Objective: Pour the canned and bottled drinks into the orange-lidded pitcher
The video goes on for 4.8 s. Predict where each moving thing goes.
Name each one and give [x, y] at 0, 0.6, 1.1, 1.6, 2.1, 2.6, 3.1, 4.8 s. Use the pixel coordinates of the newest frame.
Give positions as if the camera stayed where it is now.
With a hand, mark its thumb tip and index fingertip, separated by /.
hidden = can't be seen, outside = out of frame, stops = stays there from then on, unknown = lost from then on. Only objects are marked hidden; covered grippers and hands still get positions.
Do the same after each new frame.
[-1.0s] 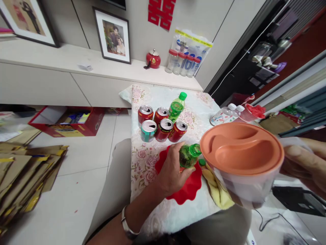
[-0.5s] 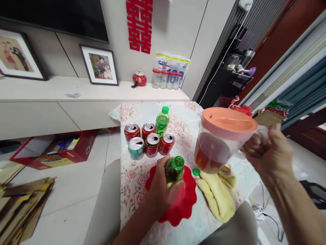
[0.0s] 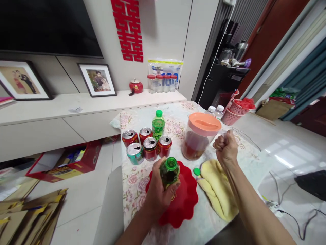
green bottle cap: [197, 171] [197, 171] [196, 171] [196, 170] [202, 166] [178, 164] hidden [170, 160]
left hand: [175, 180]/[164, 159] [175, 180]/[164, 158] [179, 180]/[164, 157] [180, 183]/[166, 161] [179, 183]/[168, 166] [178, 184]/[170, 167] [178, 182]/[169, 164] [178, 183]/[168, 165]
right hand: [227, 129]/[227, 141] [231, 150]/[224, 152] [197, 174]/[192, 168] [195, 172]/[196, 170] [202, 169]/[198, 165] [182, 165]/[171, 160] [173, 164]/[167, 170] [170, 166]/[169, 162]

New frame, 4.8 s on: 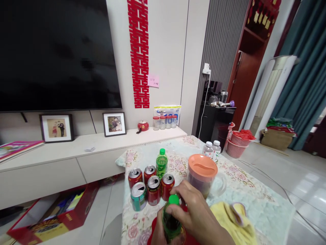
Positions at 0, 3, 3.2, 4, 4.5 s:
right hand: [174, 208]/[172, 203] [178, 205]/[169, 194] [178, 206]/[172, 192] [175, 206]/[165, 192] [176, 207]/[168, 198]

